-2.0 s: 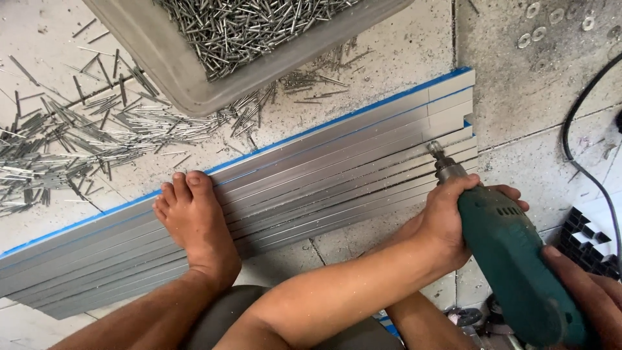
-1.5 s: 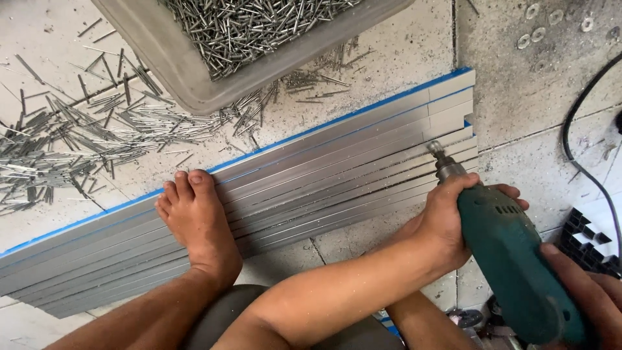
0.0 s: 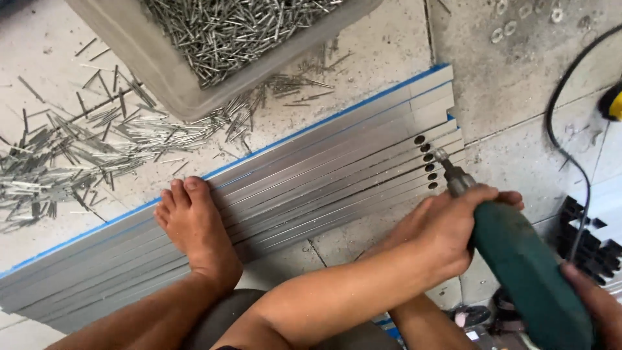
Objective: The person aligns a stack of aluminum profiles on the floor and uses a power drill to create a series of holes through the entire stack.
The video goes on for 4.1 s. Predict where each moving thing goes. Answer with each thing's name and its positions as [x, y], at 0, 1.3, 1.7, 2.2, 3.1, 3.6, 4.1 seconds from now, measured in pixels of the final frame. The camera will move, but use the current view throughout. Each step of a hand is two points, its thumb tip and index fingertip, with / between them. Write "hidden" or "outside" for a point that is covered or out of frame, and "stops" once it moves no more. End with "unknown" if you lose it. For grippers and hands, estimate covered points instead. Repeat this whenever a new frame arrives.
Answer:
green power drill: [515, 255] [453, 243] [459, 245] [455, 244] [466, 246] [465, 241] [457, 239]
thin metal pin: hidden hidden [562, 114] [582, 155] [561, 189] [552, 186] [562, 186]
left hand: [486, 191]/[503, 197] [480, 218]/[469, 212] [496, 227]/[491, 209] [490, 220]/[490, 206] [496, 219]/[477, 203] [494, 208]/[478, 198] [477, 191]/[484, 196]
right hand: [556, 276]/[544, 274] [561, 150]/[565, 145] [560, 116]/[567, 114] [573, 159]/[591, 154] [552, 192]/[558, 190] [533, 193]/[542, 187] [558, 196]/[564, 184]

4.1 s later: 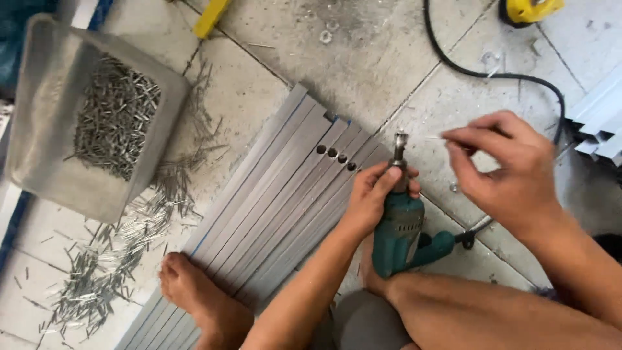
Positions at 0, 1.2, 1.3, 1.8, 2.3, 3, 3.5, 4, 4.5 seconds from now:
green power drill: [398, 223] [396, 226] [397, 225] [397, 226] [399, 228] [476, 149] [463, 114] [462, 116] [473, 107]
thin metal pin: [431, 137] [455, 98] [464, 93] [520, 62] [520, 62] hidden hidden hidden hidden
small aluminum cutout disc: hidden [397, 134] [400, 133] [403, 133] [415, 47] hidden hidden hidden hidden
left hand: [397, 169]/[413, 171] [411, 181]/[414, 176] [412, 182]/[414, 176] [415, 184]/[417, 178] [412, 184]/[415, 180] [434, 74]/[449, 55] [449, 30]/[460, 9] [445, 29]/[455, 15] [442, 24]/[461, 27]
right hand: [456, 145]/[448, 133] [461, 111]/[450, 91] [453, 114]/[443, 86] [407, 135]/[408, 130] [462, 112]/[457, 70] [509, 225]/[544, 162] [488, 190]/[511, 121] [492, 196]/[508, 120] [507, 188]/[527, 103]

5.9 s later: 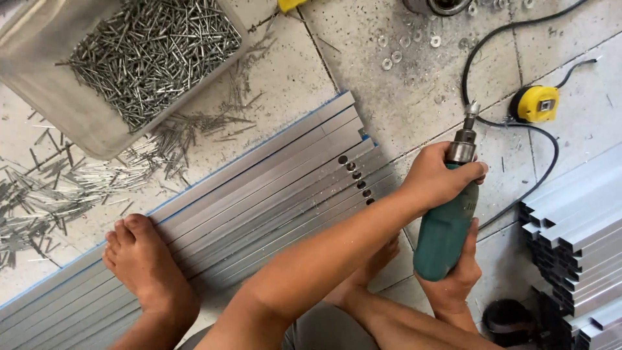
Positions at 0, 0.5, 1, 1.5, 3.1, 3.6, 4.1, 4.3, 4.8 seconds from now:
green power drill: [450, 206] [449, 208] [439, 210] [436, 213] [392, 215] [388, 213] [424, 227] [429, 229] [402, 219]
left hand: [479, 170]/[471, 168] [480, 170]/[472, 169] [477, 163]/[465, 169] [466, 171]/[463, 177] [357, 163]/[374, 168] [353, 162]/[371, 166] [357, 163]/[371, 167] [355, 162]/[372, 166] [350, 160]/[363, 161]
right hand: [422, 253]/[476, 223] [423, 254]/[477, 223] [414, 254]/[465, 222] [416, 261]/[463, 225] unknown

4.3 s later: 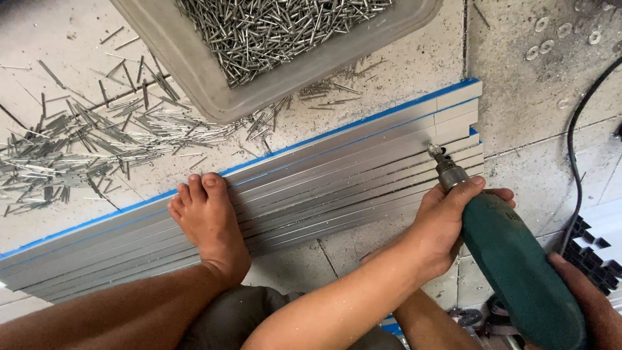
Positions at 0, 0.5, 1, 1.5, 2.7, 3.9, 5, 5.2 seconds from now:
green power drill: [510, 257] [508, 255] [511, 246] [513, 250] [504, 247] [504, 246] [494, 244] [500, 243]
left hand: [478, 181]/[489, 186] [482, 182]/[495, 187] [481, 176]/[506, 183] [481, 179]/[498, 185] [472, 176]/[488, 181] [468, 180]/[475, 177] [456, 181]/[468, 177] [460, 179]/[475, 175]
right hand: [561, 256]/[527, 273] [557, 251]/[542, 253] [546, 310]/[537, 240] [537, 312]/[528, 235] [546, 325]/[535, 222] [539, 319]/[531, 221] [539, 331]/[515, 227] [551, 329]/[524, 226]

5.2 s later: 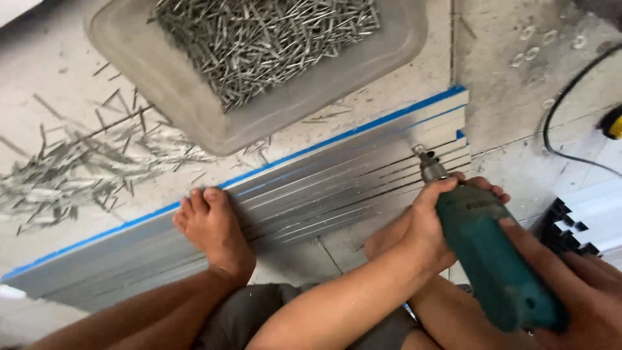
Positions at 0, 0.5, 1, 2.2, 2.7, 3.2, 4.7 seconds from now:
green power drill: [486, 243] [483, 249] [498, 262] [501, 251] [500, 245] [502, 242] [495, 240]
left hand: [448, 184]/[462, 180] [447, 186]/[456, 184] [464, 196]/[481, 199] [472, 180]/[497, 190] [468, 176]/[486, 184] [467, 172]/[474, 172] [457, 176]/[466, 170]
right hand: [532, 319]/[507, 226] [539, 321]/[508, 230] [510, 334]/[523, 236] [518, 329]/[533, 233] [519, 320]/[530, 230] [520, 304]/[527, 225] [515, 308]/[521, 219]

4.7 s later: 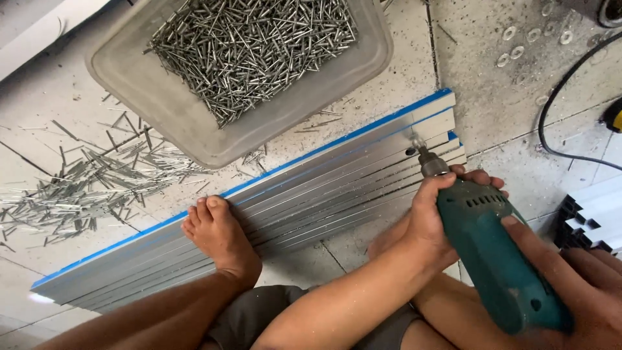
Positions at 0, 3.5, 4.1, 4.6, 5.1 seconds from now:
green power drill: [490, 243] [496, 241] [492, 233] [495, 229] [488, 231]
left hand: [449, 179]/[458, 173] [457, 172]/[461, 171] [449, 165]/[484, 173] [450, 161]/[463, 159] [442, 162]/[468, 161]

